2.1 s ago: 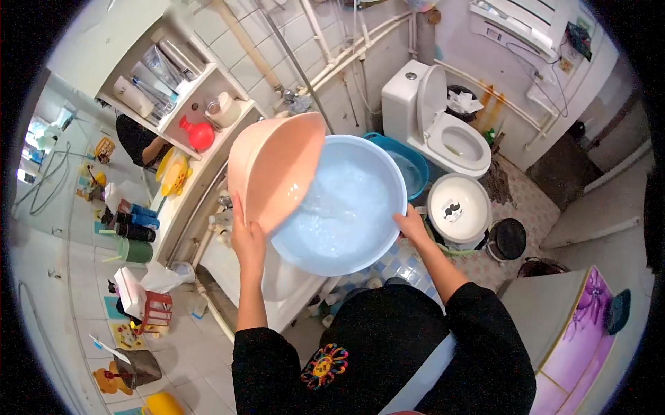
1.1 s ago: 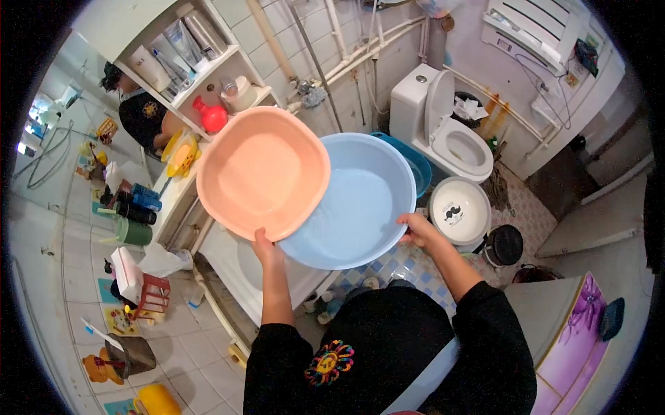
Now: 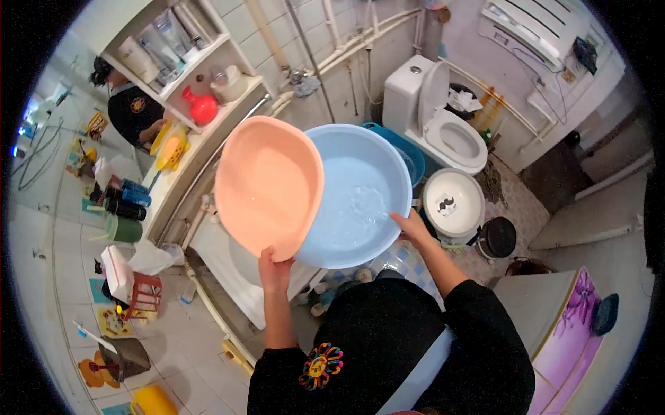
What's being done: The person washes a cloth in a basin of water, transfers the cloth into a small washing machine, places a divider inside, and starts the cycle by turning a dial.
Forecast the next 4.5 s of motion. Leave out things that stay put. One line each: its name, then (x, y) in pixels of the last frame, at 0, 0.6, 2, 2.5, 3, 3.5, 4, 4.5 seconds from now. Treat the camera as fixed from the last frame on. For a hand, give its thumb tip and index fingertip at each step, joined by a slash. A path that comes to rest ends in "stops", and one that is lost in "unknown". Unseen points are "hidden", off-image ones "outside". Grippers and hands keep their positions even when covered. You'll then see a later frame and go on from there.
peach plastic basin: (269, 188) (347, 185) (454, 210) stops
large light blue basin: (346, 196) (327, 201) (333, 201) (334, 199) (333, 196) (307, 195) (312, 200) (321, 205)
left hand: (272, 248)/(275, 238) (320, 231)/(324, 225) (292, 248)/(275, 240) (287, 248)/(269, 229) (290, 242)/(278, 236) (291, 245)/(292, 243) (289, 247)/(287, 245) (293, 234)/(282, 217)
right hand: (391, 214)/(397, 205) (417, 197)/(398, 202) (463, 239)/(465, 237) (415, 199)/(414, 194) (388, 201)/(394, 183) (319, 190)/(324, 174) (344, 202)/(346, 181) (383, 223)/(389, 208)

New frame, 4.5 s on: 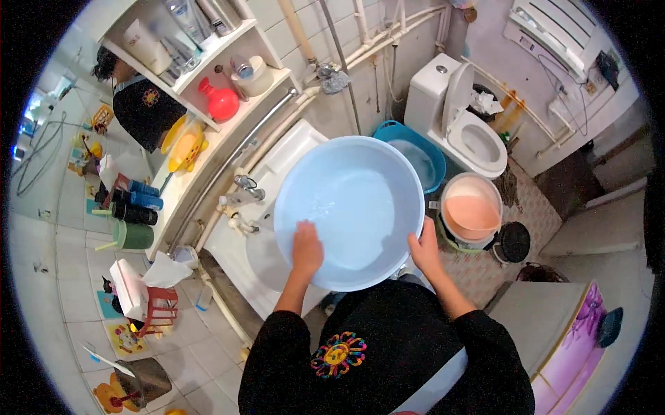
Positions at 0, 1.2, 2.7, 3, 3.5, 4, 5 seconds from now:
left hand: (315, 240)/(304, 222) (389, 248)/(399, 231) (339, 214)/(326, 196) (393, 199)/(385, 183) (357, 274)/(358, 268) (353, 240)/(355, 225) (340, 214)/(328, 193)
right hand: (413, 234)/(419, 218) (418, 243)/(423, 226) (418, 240)/(424, 226) (414, 242)/(422, 229) (425, 237)/(430, 227) stops

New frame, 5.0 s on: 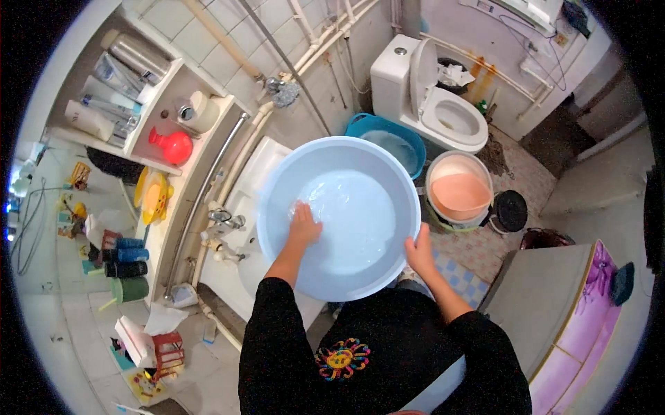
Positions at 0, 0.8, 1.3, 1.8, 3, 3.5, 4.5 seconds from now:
left hand: (323, 223)/(308, 204) (301, 229)/(300, 208) (365, 278)/(354, 268) (370, 276)/(367, 269) (397, 224)/(394, 217) (391, 252)/(386, 247) (299, 251)/(289, 237)
right hand: (411, 239)/(415, 225) (410, 239)/(415, 225) (413, 237)/(418, 224) (412, 235)/(416, 224) (404, 230)/(407, 224) (403, 234)/(406, 229) (402, 243)/(401, 236)

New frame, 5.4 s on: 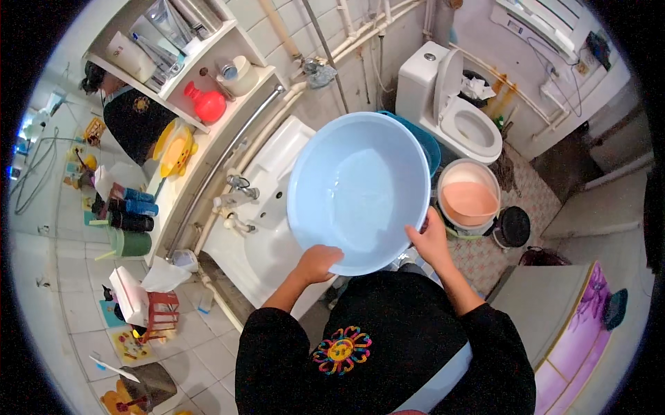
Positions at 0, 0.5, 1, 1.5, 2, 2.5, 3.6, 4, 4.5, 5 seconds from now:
large light blue basin: (359, 193) (363, 193) (369, 189) (359, 202) (365, 204) (366, 202) (340, 188) (352, 186) (348, 183) (334, 185)
left hand: (338, 268)/(342, 257) (329, 261)/(335, 253) (365, 266)/(362, 258) (323, 243)/(318, 225) (396, 266)/(397, 258) (307, 220)/(297, 213) (267, 212)/(262, 198) (294, 222)/(295, 219) (327, 242)/(323, 237) (334, 243)/(328, 242)
right hand: (409, 225)/(415, 210) (430, 173)/(436, 164) (427, 229)/(441, 201) (425, 209)/(431, 191) (436, 207)/(441, 189) (424, 171)/(434, 142) (418, 201)/(419, 191) (421, 177)/(424, 169) (401, 160)/(402, 151) (351, 181)/(352, 167)

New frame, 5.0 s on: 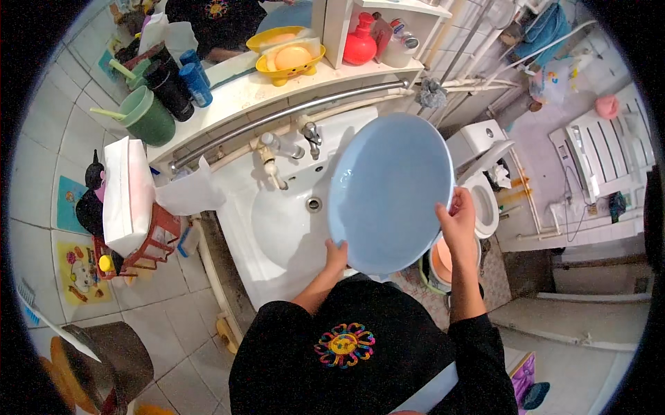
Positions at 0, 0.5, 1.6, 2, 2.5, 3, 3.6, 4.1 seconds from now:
large light blue basin: (392, 193) (390, 193) (461, 226) (503, 312) (510, 378) (522, 378) (529, 367) (529, 375)
left hand: (344, 242)/(334, 238) (360, 243)/(348, 236) (380, 240)/(372, 223) (451, 284)/(449, 269) (502, 344)/(504, 338) (530, 334)/(529, 332) (538, 322)/(536, 321) (538, 333)/(536, 333)
right hand: (436, 204)/(444, 194) (411, 215)/(425, 201) (484, 276)/(494, 271) (499, 353)/(504, 353) (482, 412)/(483, 414) (491, 411)/(486, 412) (525, 398)/(522, 397) (530, 412)/(529, 409)

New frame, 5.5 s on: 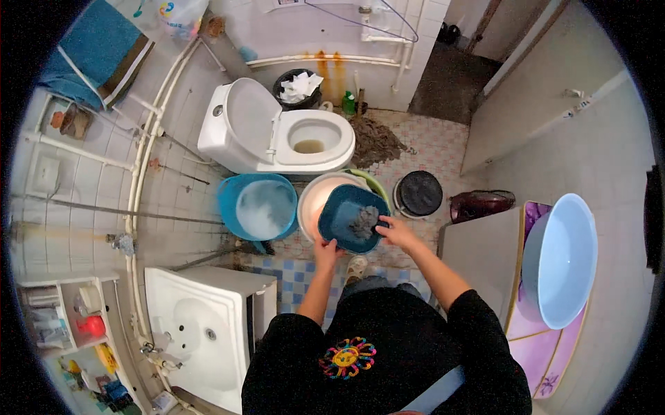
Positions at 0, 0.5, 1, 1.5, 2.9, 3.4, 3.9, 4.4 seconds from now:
small dark teal basin with gray cloth: (354, 219) (341, 211) (341, 211) (341, 211) hidden hidden hidden hidden
purple and yellow washing machine control panel cover: (570, 336) (570, 336) (570, 336) (570, 336) (570, 316) (583, 325) stops
left hand: (334, 238)/(331, 238) (364, 222)/(362, 226) (506, 274)/(510, 253) (539, 356)/(557, 349) (552, 338)/(567, 339) (581, 334)/(586, 339) stops
right hand: (374, 228)/(380, 219) (395, 235)/(401, 226) (507, 279)/(521, 264) (545, 359)/(551, 352) (536, 390)/(535, 392) (555, 385)/(552, 392) (554, 340)/(559, 336) (556, 336)/(559, 337)

